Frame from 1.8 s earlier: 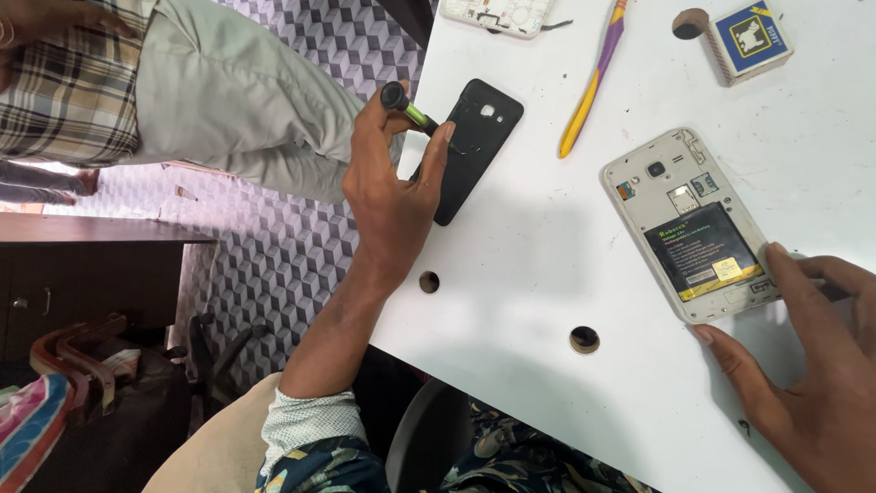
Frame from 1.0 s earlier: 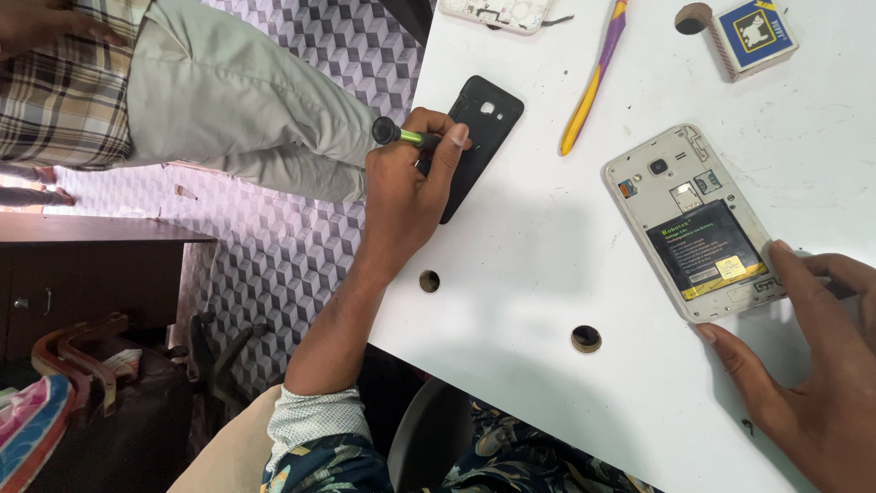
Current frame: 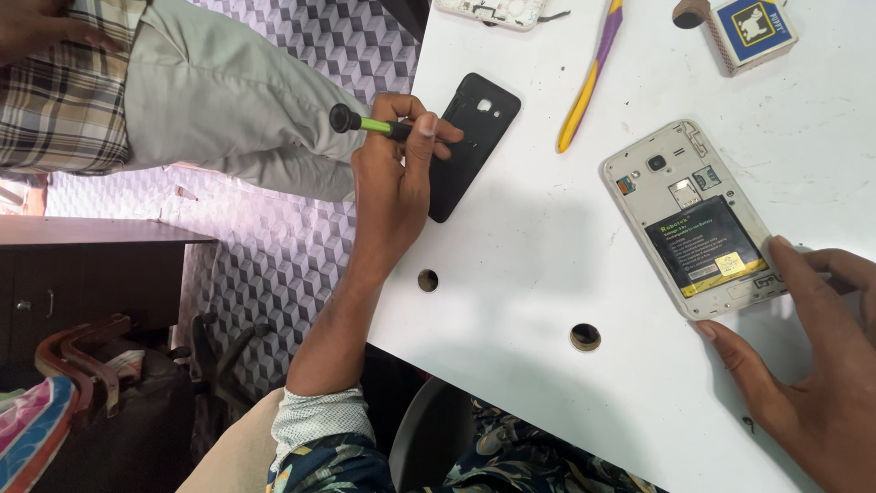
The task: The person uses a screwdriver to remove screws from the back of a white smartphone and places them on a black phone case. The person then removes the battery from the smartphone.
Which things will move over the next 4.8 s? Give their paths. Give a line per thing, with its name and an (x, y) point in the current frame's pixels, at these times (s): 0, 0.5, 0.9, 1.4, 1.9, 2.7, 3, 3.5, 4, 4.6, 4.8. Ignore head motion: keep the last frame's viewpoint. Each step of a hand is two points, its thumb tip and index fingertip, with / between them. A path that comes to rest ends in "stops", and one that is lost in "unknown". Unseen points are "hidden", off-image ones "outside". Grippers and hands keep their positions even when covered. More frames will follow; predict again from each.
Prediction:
green and black screwdriver: (391, 130) (393, 129) (376, 128) (428, 135) (586, 234) (560, 193) (560, 202) (575, 230) (587, 238) (629, 273) (621, 271)
white smartphone: (693, 220) (693, 220) (693, 220) (693, 228) (677, 231) (691, 243) (698, 246) (718, 245) stops
left hand: (429, 116)/(430, 127) (425, 117)/(429, 125) (408, 116)/(416, 128) (465, 153)/(368, 62) (588, 262)/(569, 155) (571, 208)/(554, 107) (571, 223)/(549, 145) (579, 250)/(565, 189) (592, 260)/(590, 198) (617, 298)/(642, 271) (628, 297)/(648, 268)
right hand: (719, 347)/(779, 261) (720, 344)/(781, 255) (720, 345)/(778, 258) (711, 358)/(775, 271) (711, 362)/(741, 294) (698, 358)/(687, 304) (718, 352)/(711, 278) (727, 351)/(724, 277) stops

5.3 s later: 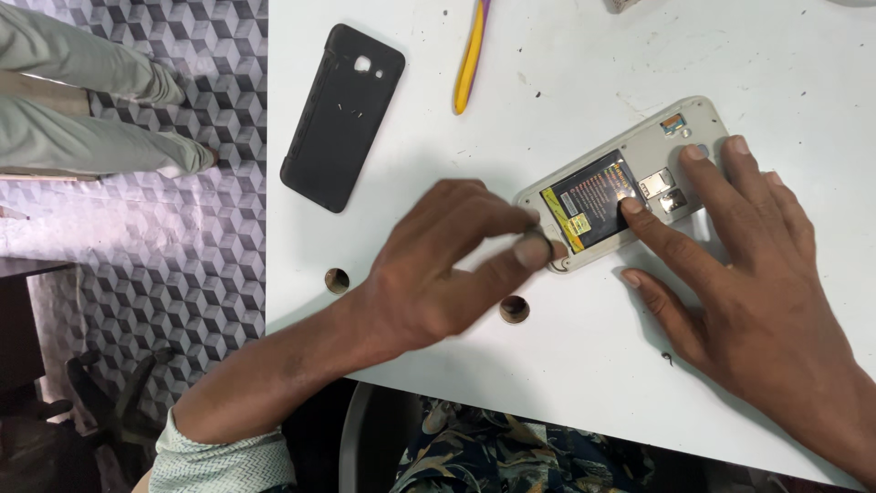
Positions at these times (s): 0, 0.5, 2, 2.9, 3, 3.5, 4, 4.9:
green and black screwdriver: (535, 242) (530, 238) (529, 216) (537, 245) (516, 234) (530, 248) (542, 258) (533, 249)
left hand: (544, 257)/(553, 235) (545, 257)/(535, 212) (543, 255)/(535, 221) (536, 251)/(560, 218) (546, 258)/(521, 210) (558, 268)/(542, 239) (542, 273)/(544, 239) (561, 267)/(550, 237)

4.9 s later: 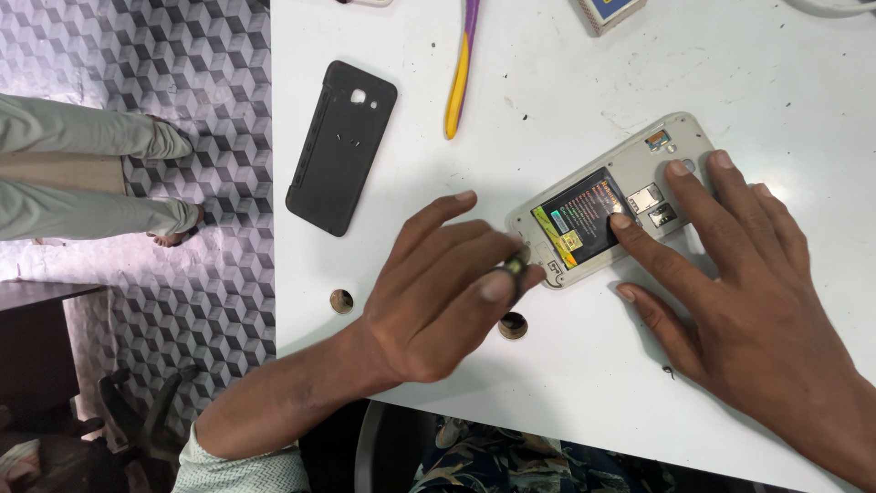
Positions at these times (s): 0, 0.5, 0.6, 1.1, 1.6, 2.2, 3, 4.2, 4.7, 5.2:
green and black screwdriver: (513, 267) (519, 270) (509, 265) (498, 262) (499, 259) (536, 276) (510, 262) (520, 253) (527, 247) (530, 247)
left hand: (545, 282)/(523, 257) (542, 284)/(516, 263) (552, 290)/(508, 254) (529, 287)/(479, 250) (525, 285)/(479, 247) (545, 299)/(530, 268) (540, 286)/(507, 258) (515, 266)/(521, 240) (522, 263)/(520, 233) (520, 261)/(518, 227)

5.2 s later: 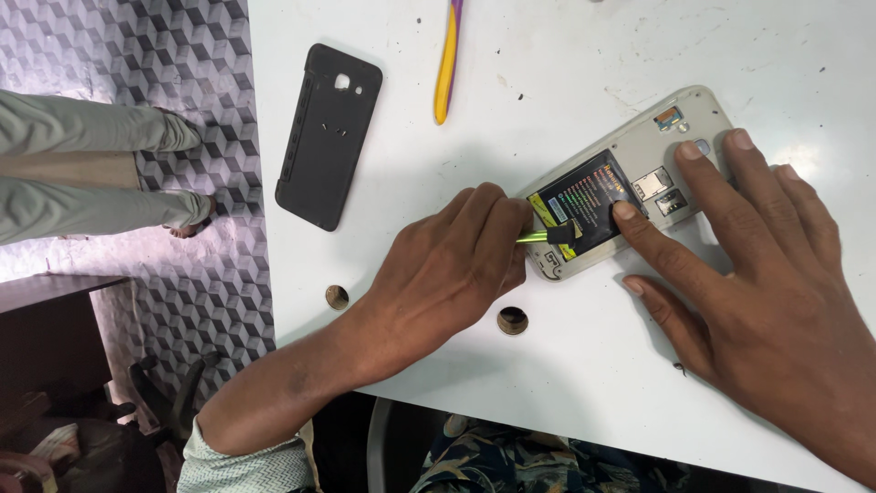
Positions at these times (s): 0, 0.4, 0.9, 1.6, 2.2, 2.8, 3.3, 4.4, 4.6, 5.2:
green and black screwdriver: (528, 238) (325, 136) (293, 116) (280, 164) (306, 158) (308, 155) (284, 163) (250, 144) (281, 142) (236, 135)
white smartphone: (619, 183) (620, 175) (627, 170) (628, 167) stops
black phone back cover: (328, 137) (328, 137) (328, 137) (328, 137) (328, 137) (328, 137) (328, 137) (328, 137) (320, 126) (313, 153)
left hand: (519, 253)/(515, 218) (339, 156)/(325, 139) (299, 116)/(293, 131) (311, 178)/(291, 173) (324, 166)/(310, 166) (323, 161)/(308, 166) (304, 159)/(289, 182) (322, 154)/(248, 109) (368, 193)/(269, 125) (257, 129)/(229, 83)
right hand: (636, 301)/(622, 224) (644, 295)/(634, 221) (649, 280)/(634, 204) (653, 281)/(638, 208) (652, 282)/(637, 209) (654, 283)/(639, 210) (655, 282)/(639, 210) (643, 271)/(638, 206) (642, 273)/(639, 207) (653, 276)/(641, 206)

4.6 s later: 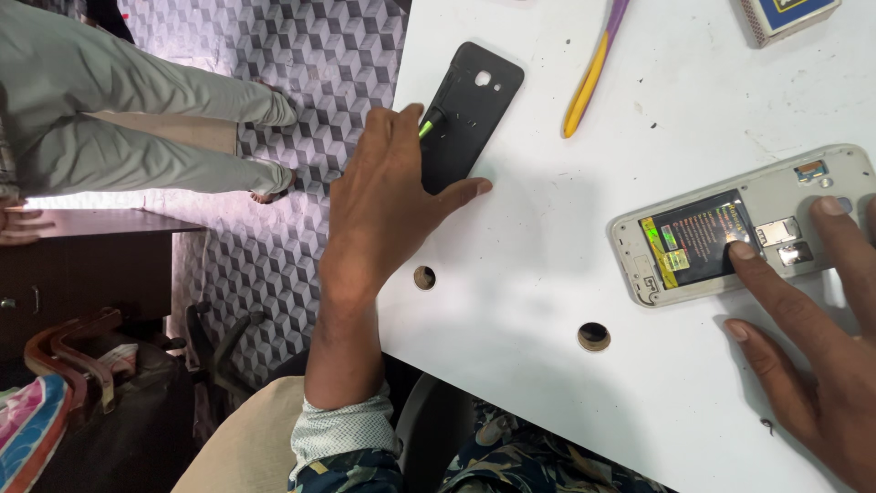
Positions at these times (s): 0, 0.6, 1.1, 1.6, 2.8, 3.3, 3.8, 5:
green and black screwdriver: (422, 133) (401, 118) (609, 214) (612, 195) (629, 231) (633, 243) (633, 251) (666, 299)
white smartphone: (743, 225) (746, 223) (737, 246) (732, 258) (738, 263) stops
black phone back cover: (463, 126) (468, 149) stops
left hand: (485, 195)/(414, 115) (423, 116)/(407, 73) (601, 231)/(626, 184) (613, 245)/(608, 205) (637, 277)/(637, 226) (637, 284)/(650, 239) (636, 283)/(654, 248) (655, 325)/(674, 306)
right hand: (732, 332)/(745, 266) (746, 337)/(748, 265) (740, 343)/(740, 279) (751, 340)/(765, 279) (759, 344)/(732, 274) stops

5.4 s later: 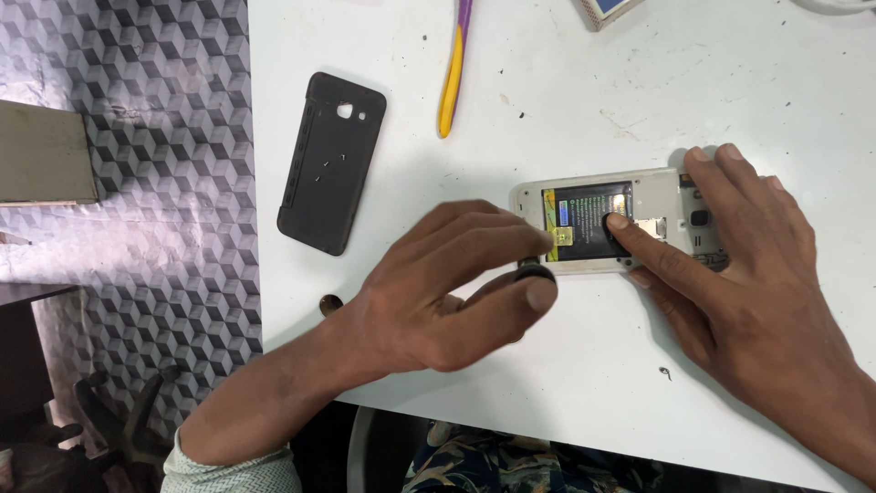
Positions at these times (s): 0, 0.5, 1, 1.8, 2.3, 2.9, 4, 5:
green and black screwdriver: (530, 266) (532, 254) (523, 258) (536, 263) (552, 258) (518, 250) (539, 253) (534, 267)
left hand: (550, 287)/(553, 263) (548, 306)/(566, 259) (555, 293)/(572, 249) (561, 286)/(575, 265) (558, 290)/(581, 266) (573, 287)/(549, 229) (549, 318)/(551, 261) (558, 287)/(560, 269)

